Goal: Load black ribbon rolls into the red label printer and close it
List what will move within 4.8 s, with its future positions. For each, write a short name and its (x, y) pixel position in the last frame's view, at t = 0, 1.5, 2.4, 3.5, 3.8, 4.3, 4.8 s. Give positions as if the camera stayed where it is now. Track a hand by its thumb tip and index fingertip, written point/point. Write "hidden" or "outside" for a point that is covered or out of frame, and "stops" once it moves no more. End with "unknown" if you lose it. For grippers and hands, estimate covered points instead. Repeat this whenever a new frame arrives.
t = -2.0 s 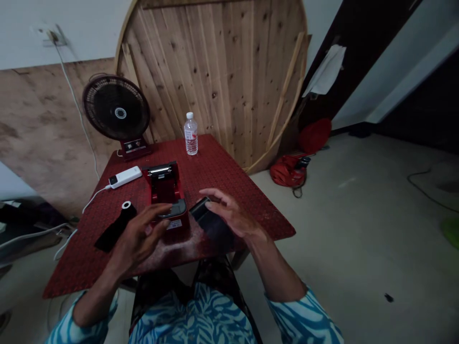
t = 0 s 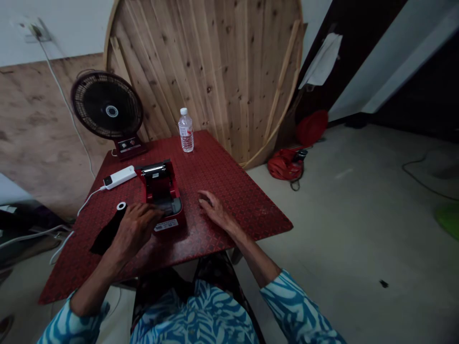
black ribbon roll with white core: (161, 199) (161, 199) (161, 199) (167, 187) (178, 198) (219, 183) (223, 189)
left hand: (158, 216)/(163, 215) (143, 206)/(141, 190) (145, 211)/(145, 192) (164, 194)/(164, 183) (176, 205)/(174, 194) (111, 193)/(112, 187) (122, 214)/(126, 208)
right hand: (199, 199)/(194, 192) (185, 191)/(183, 185) (188, 196)/(182, 193) (189, 194)/(185, 188) (179, 205)/(175, 188) (215, 187)/(216, 176) (221, 188)/(220, 181)

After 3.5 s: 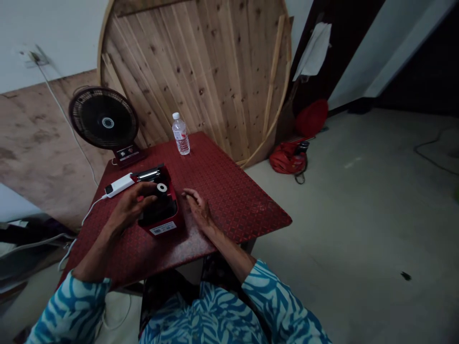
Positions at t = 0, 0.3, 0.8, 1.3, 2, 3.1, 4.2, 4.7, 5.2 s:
black ribbon roll with white core: (120, 216) (120, 216) (120, 216) (125, 217) (159, 197) (158, 205) hidden hidden hidden
black ribbon roll with white core: (161, 191) (170, 200) (213, 183) (219, 189) stops
left hand: (158, 198)/(159, 188) (169, 207)/(168, 197) (109, 201)/(110, 195) (122, 221)/(126, 214) (156, 199)/(162, 190) (153, 219)/(155, 215) (134, 202)/(134, 194) (142, 203)/(140, 192) (144, 213)/(141, 196)
right hand: (184, 196)/(180, 191) (173, 207)/(168, 192) (210, 187)/(210, 177) (216, 188)/(216, 181) (229, 180)/(226, 176) (248, 176)/(243, 171) (171, 191)/(169, 185) (172, 191)/(168, 182) (178, 193)/(173, 189)

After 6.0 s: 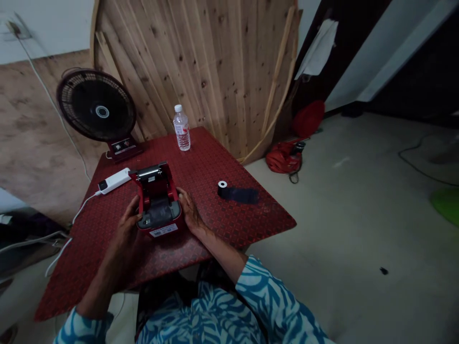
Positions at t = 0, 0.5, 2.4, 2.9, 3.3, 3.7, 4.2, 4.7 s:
black ribbon roll with white core: (157, 199) hidden hidden (110, 220) stops
black ribbon roll with white core: (222, 188) (222, 188) (222, 188) (222, 188) (174, 227) (152, 197) (156, 196) (159, 197)
left hand: (143, 213)/(139, 196) (161, 197)/(165, 199) unknown
right hand: (180, 193)/(174, 188) (179, 193)/(172, 187) (183, 196)/(177, 187) (220, 189)/(213, 182) (177, 234)/(164, 216) (197, 210)/(190, 202) (197, 214)/(190, 208) (197, 214)/(190, 209)

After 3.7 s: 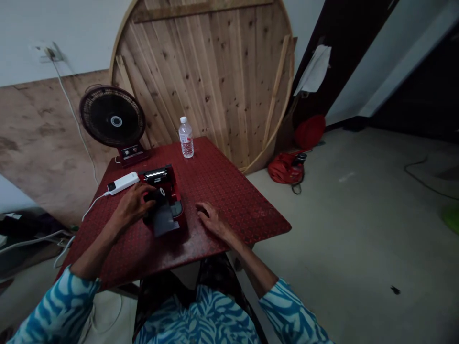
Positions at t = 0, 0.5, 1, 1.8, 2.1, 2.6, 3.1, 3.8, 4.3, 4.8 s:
left hand: (153, 200)/(157, 191) (155, 195)/(161, 190) (158, 192)/(163, 195) (162, 206)/(164, 203) (162, 207)/(163, 206) (160, 214)/(165, 216) (152, 216)/(158, 210) (149, 202)/(143, 190) (147, 213)/(146, 197) (148, 212)/(145, 196)
right hand: (199, 210)/(192, 203) (199, 215)/(192, 209) (198, 215)/(192, 210) (199, 215)/(191, 211) (198, 215)/(192, 211) (181, 186)/(178, 177) (176, 187)/(173, 187) (178, 192)/(174, 183) (186, 199)/(182, 195) (185, 200)/(181, 196)

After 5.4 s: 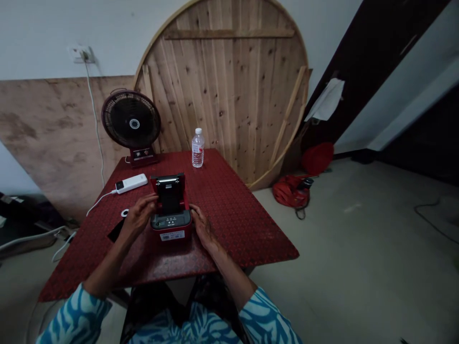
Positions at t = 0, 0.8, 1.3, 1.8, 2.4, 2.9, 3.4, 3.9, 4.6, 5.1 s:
black ribbon roll with white core: (125, 215) (125, 215) (125, 215) (129, 218) (127, 211) (170, 200) (170, 202) (172, 204) (174, 207) hidden
black ribbon roll with white core: (170, 205) (170, 205) (171, 204) (173, 203) (206, 207) (215, 204) stops
left hand: (158, 206)/(159, 196) (150, 218)/(152, 212) (133, 226)/(137, 219) (124, 221)/(126, 212) (131, 212)/(129, 205) (171, 204)/(176, 194) (173, 203)/(177, 197) (172, 208)/(177, 210) (171, 212)/(174, 213) (173, 229)/(176, 223)
right hand: (193, 210)/(188, 205) (187, 198)/(181, 195) (173, 212)/(167, 211) (181, 206)/(175, 199) (208, 210)/(206, 204) (213, 203)/(214, 195) (217, 202)/(214, 198) (217, 202)/(214, 199) (218, 193)/(215, 186) (190, 180)/(182, 187)

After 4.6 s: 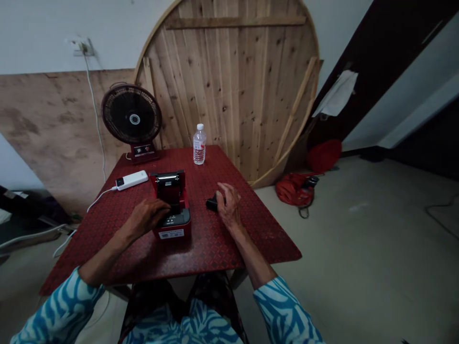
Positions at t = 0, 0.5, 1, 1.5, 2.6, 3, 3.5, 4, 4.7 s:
black ribbon roll with white core: (172, 205) hidden hidden hidden (170, 207) (170, 207) (149, 202) (127, 197) (121, 214)
left hand: (169, 210)/(172, 212) (170, 228)/(174, 222) (152, 201)/(150, 192) (156, 203)/(153, 191) (154, 217)/(156, 201) (155, 211)/(157, 197) (171, 206)/(173, 204) (132, 204)/(130, 189) (114, 220)/(108, 204)
right hand: (218, 191)/(214, 184) (189, 178)/(181, 185) (187, 200)/(184, 192) (187, 199)/(185, 190) (198, 217)/(193, 211) (197, 217)/(192, 212) (195, 219)/(191, 212) (196, 219)/(192, 211) (217, 212)/(217, 198)

